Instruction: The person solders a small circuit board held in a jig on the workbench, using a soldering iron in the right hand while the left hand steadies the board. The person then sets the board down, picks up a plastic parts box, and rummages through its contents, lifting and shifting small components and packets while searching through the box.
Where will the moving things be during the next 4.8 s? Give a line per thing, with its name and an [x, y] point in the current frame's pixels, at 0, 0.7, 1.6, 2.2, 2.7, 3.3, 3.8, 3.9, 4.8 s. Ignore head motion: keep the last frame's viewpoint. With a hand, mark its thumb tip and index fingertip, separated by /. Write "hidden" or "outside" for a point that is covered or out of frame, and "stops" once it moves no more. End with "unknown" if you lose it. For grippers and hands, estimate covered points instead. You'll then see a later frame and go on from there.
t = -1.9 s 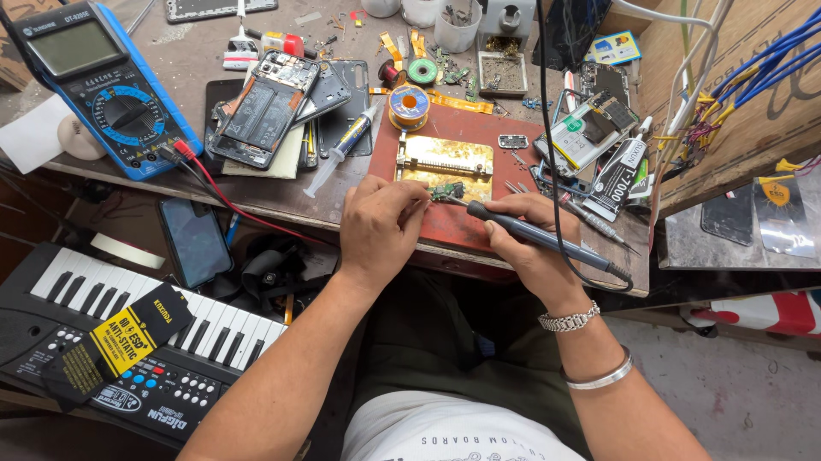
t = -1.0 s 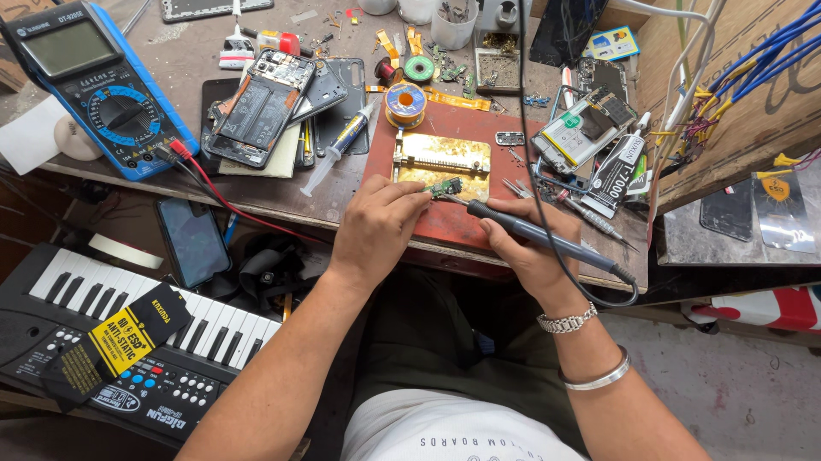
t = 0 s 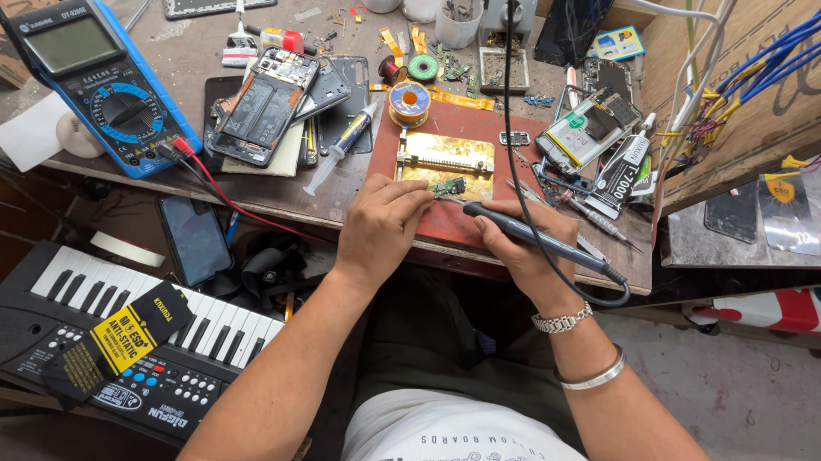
blue-grey soldering iron: [535, 236] [534, 236] [536, 233] [532, 231] [529, 228] [528, 227] [553, 234] [550, 233] [545, 234]
small green circuit board: [449, 187] [444, 187] [426, 186] [431, 183] [429, 182] [428, 181] [419, 161] [412, 170] [398, 170]
left hand: [427, 204]/[430, 192] [422, 204]/[425, 192] [398, 204]/[406, 191] [401, 201]/[410, 189] [400, 200]/[408, 188] [398, 200]/[406, 188] [383, 185]/[388, 174] [388, 190]/[393, 178] [373, 172]/[374, 161]
right hand: [480, 220]/[486, 202] [477, 219]/[482, 202] [484, 216]/[491, 200] [476, 214]/[478, 198] [471, 211]/[473, 193] [469, 210]/[473, 193] [499, 211]/[506, 194] [500, 216]/[506, 200] [490, 214]/[499, 196]

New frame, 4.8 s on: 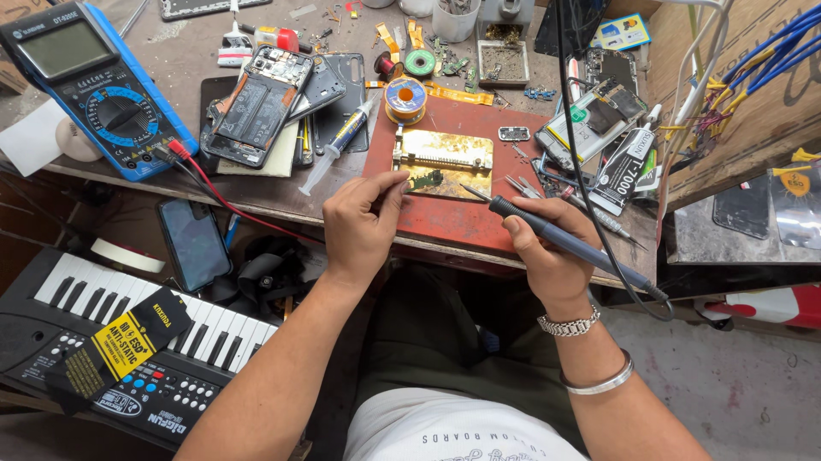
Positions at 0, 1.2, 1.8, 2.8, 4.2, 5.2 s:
blue-grey soldering iron: [562, 238] [559, 237] [556, 232] [539, 225] [531, 224] [524, 224]
small green circuit board: [426, 181] [437, 192] [432, 184] [421, 167] stops
left hand: [403, 183]/[403, 173] [419, 206]/[416, 198] [412, 196]/[404, 185] [402, 188]/[398, 184] [399, 183]/[388, 183] [400, 179]/[389, 182]
right hand: [510, 220]/[518, 203] [506, 219]/[514, 202] [498, 213]/[506, 195] [477, 210]/[484, 187] [472, 212]/[474, 187] [468, 213]/[467, 183]

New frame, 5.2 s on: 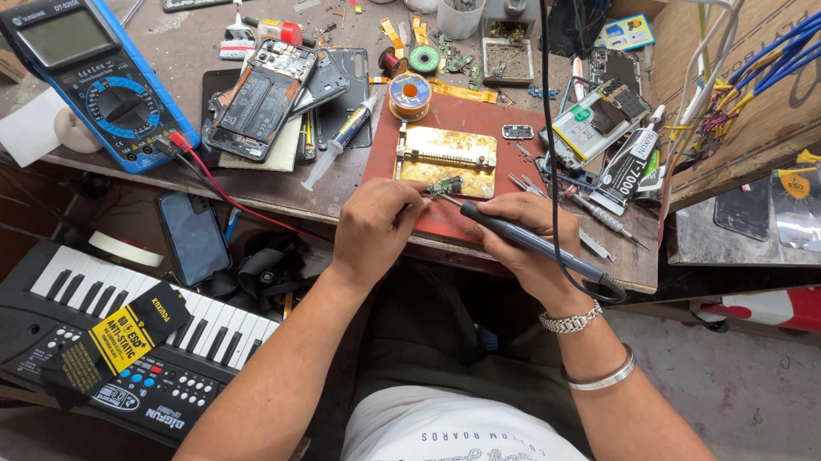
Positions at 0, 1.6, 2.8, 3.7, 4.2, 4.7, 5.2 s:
blue-grey soldering iron: [530, 239] [526, 234] [529, 225] [526, 222] [525, 220] [525, 216] [524, 210]
small green circuit board: [444, 187] [434, 175] [427, 168] [425, 164] [421, 161] [416, 156] [411, 149]
left hand: [425, 201]/[416, 203] [412, 191]/[402, 196] [406, 184]/[393, 190] [404, 181]/[391, 187] [401, 180]/[385, 186] [393, 173]/[379, 179] [388, 167]/[373, 173]
right hand: [482, 229]/[482, 204] [478, 221]/[471, 196] [474, 214]/[471, 188] [471, 208]/[470, 183] [469, 209]/[468, 180] [466, 201]/[465, 175] [459, 196]/[460, 168]

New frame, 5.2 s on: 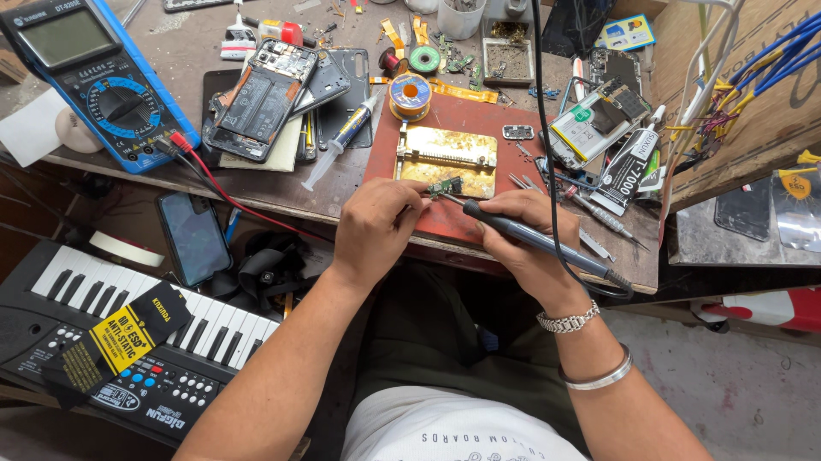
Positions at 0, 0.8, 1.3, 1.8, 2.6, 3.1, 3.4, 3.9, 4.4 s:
blue-grey soldering iron: [534, 237] [531, 231] [539, 238] [545, 234] [556, 217] [577, 185] [571, 47] outside hidden
small green circuit board: [445, 187] [439, 180] [444, 186] [441, 183] [427, 167] [427, 175] [427, 172] [426, 176] [418, 177]
left hand: [426, 200]/[415, 205] [416, 194]/[404, 200] [424, 197]/[413, 203] [422, 197]/[409, 200] [409, 181]/[394, 181] [404, 192]/[391, 192] [404, 191]/[391, 192] [403, 195]/[391, 193] [389, 194]/[367, 183]
right hand: [482, 224]/[484, 204] [479, 217]/[480, 197] [484, 223]/[488, 204] [488, 217]/[499, 204] [492, 194]/[502, 176] [522, 168]/[527, 151] [532, 30]/[541, 15] outside [445, 112]/[483, 53]

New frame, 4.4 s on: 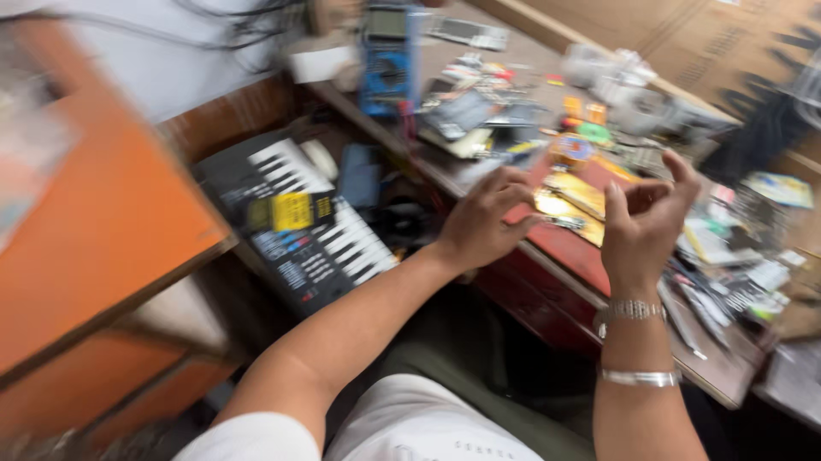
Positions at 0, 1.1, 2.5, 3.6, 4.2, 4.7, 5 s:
clear plastic parts box: [19, 134] outside [354, 267] [350, 251] stops
white parts packet with black strip: hidden hidden hidden hidden [378, 299] [372, 293] [355, 285]
blue and white packet: hidden hidden hidden [386, 246] [379, 245] [364, 245] [355, 243]
left hand: [545, 219]/[534, 202] outside [334, 218]/[333, 203] [352, 289]/[360, 259] [355, 307]/[351, 289] [349, 300]/[324, 262] [340, 260]/[344, 242]
right hand: [611, 185]/[666, 155] [439, 233]/[447, 189] [406, 243]/[403, 222] [402, 237]/[397, 273] [415, 244]/[405, 231] [397, 271]/[385, 262] [391, 274]/[378, 266]

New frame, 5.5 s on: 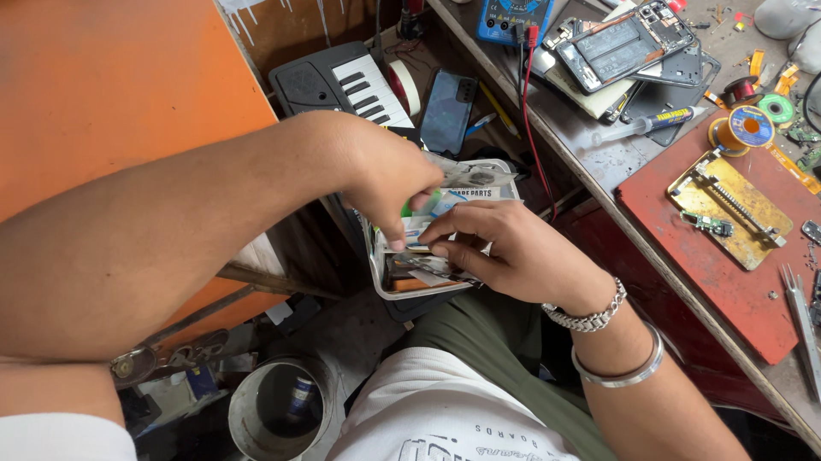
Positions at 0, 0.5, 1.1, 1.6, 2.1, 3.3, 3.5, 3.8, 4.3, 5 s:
white parts packet with black strip: [434, 266] [438, 257] [444, 253] [446, 273] [450, 276] stops
small white and teal packet: hidden hidden hidden hidden hidden [467, 214] [467, 217] [481, 200] [472, 225] [470, 225]
green packet: [421, 204] [418, 199] [431, 190] hidden hidden [445, 183] stops
blue and white packet: [444, 209] [453, 204] [453, 204] [461, 210] [464, 224] [458, 254] [459, 253] [460, 250] [456, 256] [453, 250]
left hand: [388, 252]/[404, 205] [376, 230]/[405, 195] [419, 226]/[428, 199] [405, 262]/[427, 206] [403, 267]/[442, 191] [401, 270]/[440, 248] [403, 269]/[442, 250] [402, 267]/[441, 249] [403, 270]/[438, 253] [404, 268]/[443, 229]
right hand: [442, 255]/[429, 241] [451, 253]/[442, 239] [470, 239]/[466, 223] [469, 262]/[465, 237] [470, 246]/[469, 215] [477, 242]/[476, 230] [485, 228]/[490, 220] [510, 205]/[506, 205] [499, 233]/[496, 224] [487, 257]/[478, 247]

